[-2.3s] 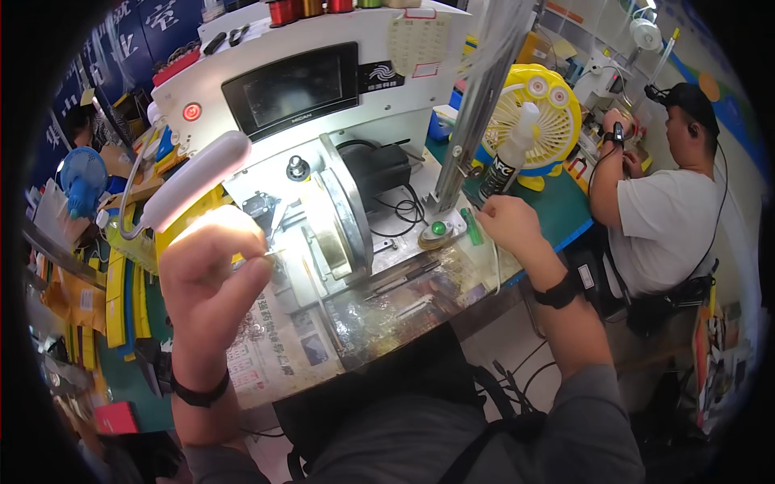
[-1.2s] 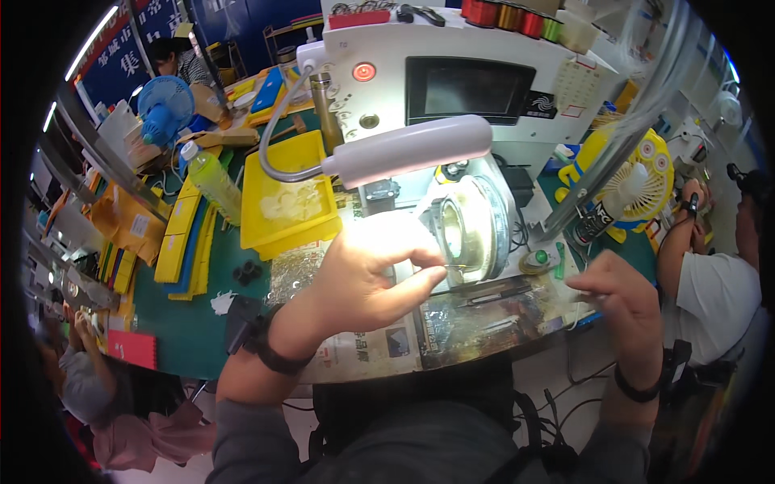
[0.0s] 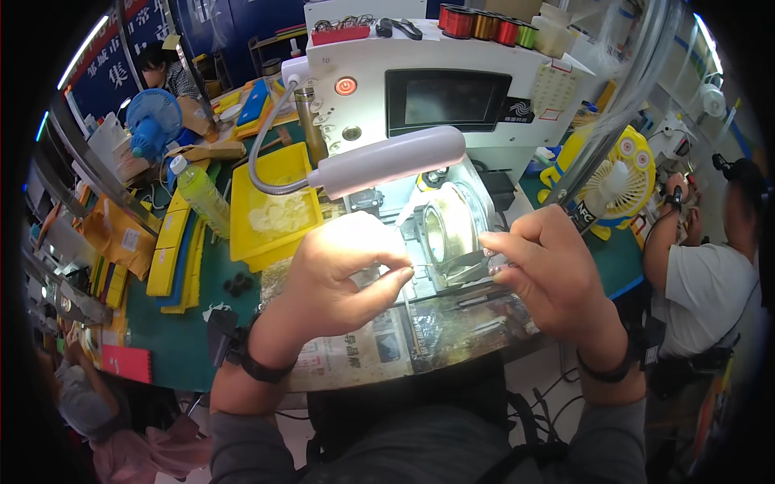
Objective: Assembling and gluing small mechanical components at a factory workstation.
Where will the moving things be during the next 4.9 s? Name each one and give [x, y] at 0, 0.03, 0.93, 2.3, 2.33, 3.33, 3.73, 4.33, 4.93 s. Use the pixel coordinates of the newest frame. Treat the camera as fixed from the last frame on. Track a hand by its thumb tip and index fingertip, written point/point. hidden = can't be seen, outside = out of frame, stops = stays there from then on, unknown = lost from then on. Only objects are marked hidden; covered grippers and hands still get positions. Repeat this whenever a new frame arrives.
pink-handled thread snips: [477, 258] [478, 259] [493, 289] [469, 307] [469, 306] [487, 303] [477, 301] [493, 297] [493, 297]
small metal fishhook with line: [419, 266] [419, 266] hidden hidden hidden hidden hidden [433, 296] hidden
left hand: [401, 274]/[403, 269] [402, 273]/[403, 269] [410, 325]/[424, 325] [418, 337]/[426, 334] [417, 337]/[425, 334] [421, 317]/[433, 311] [411, 310]/[422, 303] [417, 297]/[425, 291] unknown
right hand: [502, 275]/[492, 240] [504, 276]/[493, 241] [509, 278]/[476, 295] [486, 301]/[455, 312] [486, 301]/[454, 313] [499, 301]/[469, 312] [493, 299]/[465, 313] [503, 284]/[474, 301] [502, 284]/[473, 303]

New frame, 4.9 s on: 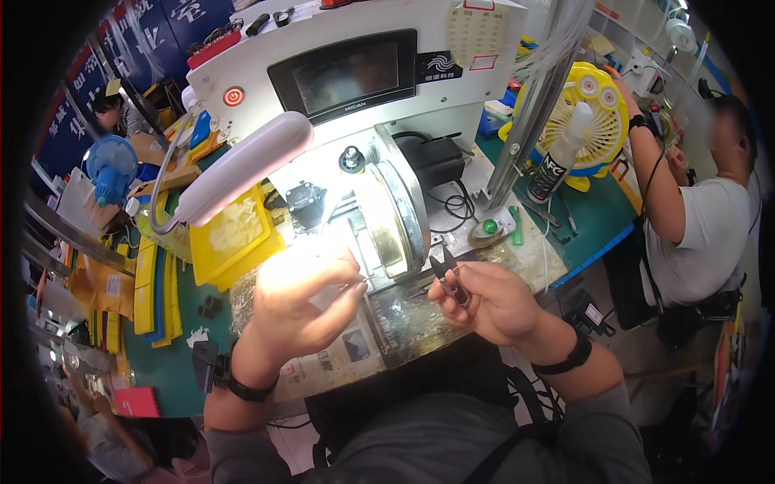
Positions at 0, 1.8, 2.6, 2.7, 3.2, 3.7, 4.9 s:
pink-handled thread snips: [451, 278] [430, 299] [425, 263] [420, 259] [410, 262] [408, 263] [412, 258]
right hand: [459, 263]/[430, 289] [445, 299]/[413, 302] [454, 283]/[441, 245] [451, 277]/[436, 242] [442, 268]/[423, 244] [441, 266]/[420, 245] [447, 267]/[425, 239]

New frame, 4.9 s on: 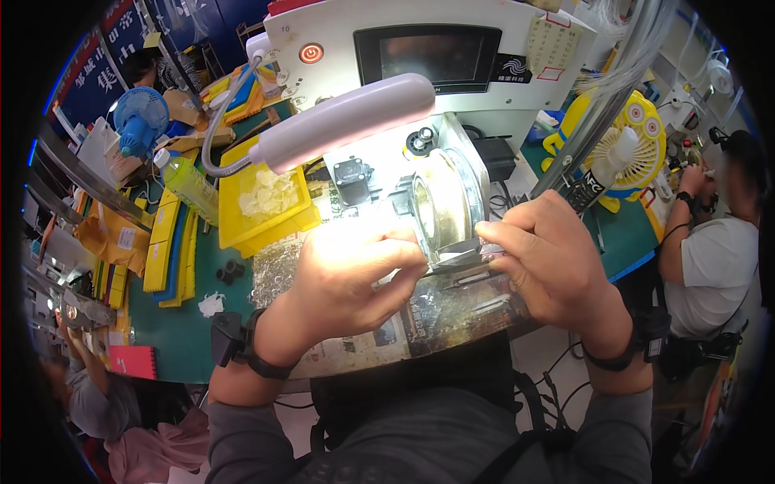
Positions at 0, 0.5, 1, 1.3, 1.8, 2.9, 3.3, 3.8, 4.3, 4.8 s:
pink-handled thread snips: [472, 247] [504, 258] [608, 232] [635, 184] [638, 79] hidden hidden [637, 90] [575, 231] [576, 231]
small metal fishhook with line: hidden [425, 263] [417, 285] [389, 317] hidden hidden hidden hidden hidden [391, 314]
right hand: [501, 261]/[492, 229] [519, 269]/[514, 243] [613, 227]/[600, 222] [636, 203]/[628, 188] [638, 85]/[635, 70] [562, 60]/[566, 60] [558, 57]/[567, 58] [638, 97]/[637, 82] [576, 242]/[579, 229] [472, 326]/[471, 310]

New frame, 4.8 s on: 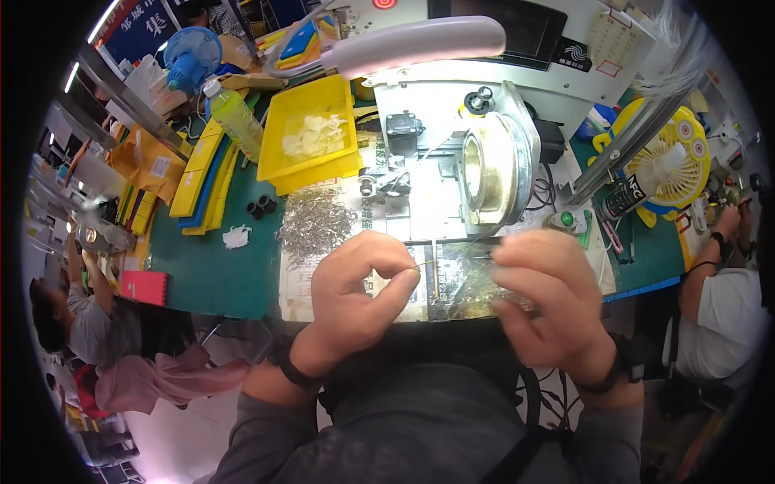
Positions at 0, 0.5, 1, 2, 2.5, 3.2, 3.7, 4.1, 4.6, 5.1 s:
small metal fishhook with line: [421, 266] hidden hidden [464, 295] [476, 310] hidden hidden hidden hidden hidden
left hand: [403, 274]/[406, 272] [403, 275]/[399, 273] [372, 261]/[370, 262] [447, 301]/[447, 295] [456, 307]/[462, 304] [559, 347]/[588, 319] [559, 322]/[600, 293] [559, 324]/[599, 293] [547, 432]/[566, 406] outside
right hand: [502, 292]/[507, 271] [431, 278]/[430, 270] unknown

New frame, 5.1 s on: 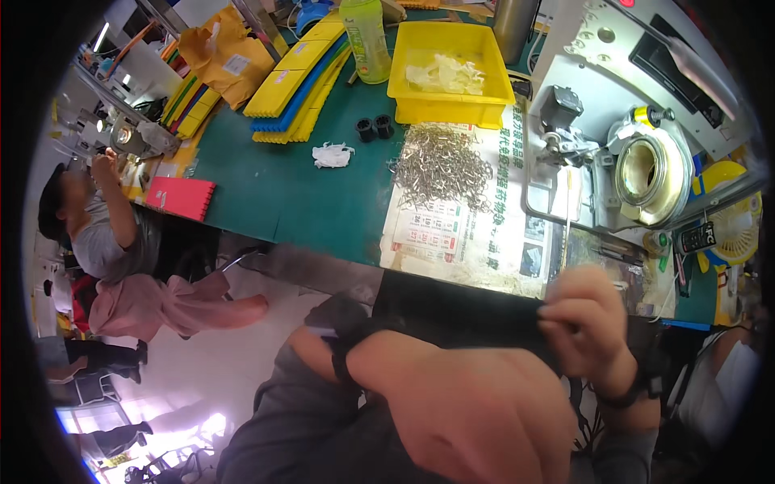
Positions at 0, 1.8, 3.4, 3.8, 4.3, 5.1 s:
small metal fishhook: hidden hidden [539, 211] [554, 224] [551, 230] [565, 204]
left hand: outside [415, 245]/[435, 221] [527, 219]/[533, 205] [540, 230]/[542, 222] [541, 229]/[537, 232] [559, 202]/[559, 193]
right hand: [541, 320]/[549, 312] [507, 249]/[510, 227] [543, 216]/[532, 223] [553, 226]/[547, 211] [562, 236]/[566, 230] [567, 204]/[567, 201]

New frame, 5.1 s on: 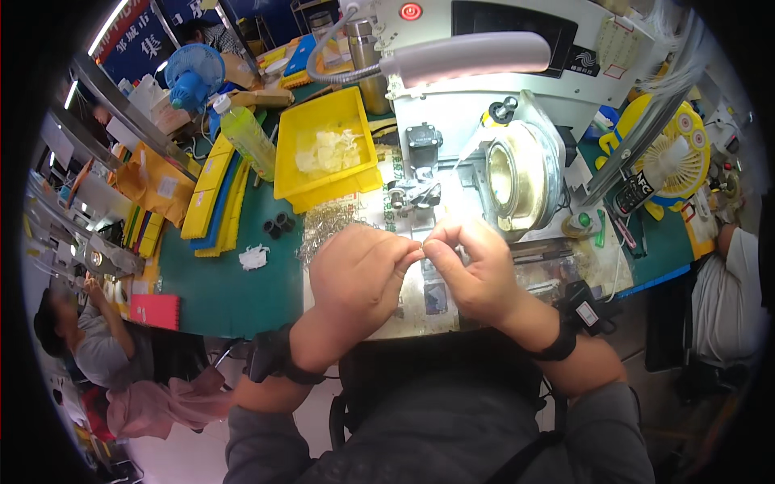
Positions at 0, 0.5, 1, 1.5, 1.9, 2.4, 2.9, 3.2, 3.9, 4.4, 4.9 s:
small metal fishhook: [424, 248] [432, 184] [430, 187] [429, 186] [431, 187] [434, 189] hidden hidden hidden hidden hidden
left hand: [415, 250]/[408, 244] [385, 199]/[379, 189] [408, 217]/[397, 218] [385, 210]/[381, 210] [422, 210]/[433, 203] [399, 219]/[388, 218] [394, 221]/[383, 226] [350, 254]/[351, 246] [445, 307]/[450, 280] [468, 319]/[477, 311] [427, 269]/[427, 255]
right hand: [428, 246]/[429, 242] [446, 182]/[444, 189] [442, 182]/[445, 186] [438, 182]/[441, 188] [440, 181]/[442, 185] [440, 184]/[439, 187] [432, 186]/[433, 186] [536, 241]/[530, 238] [516, 270]/[514, 276] [474, 354]/[470, 319] [562, 182]/[556, 183]

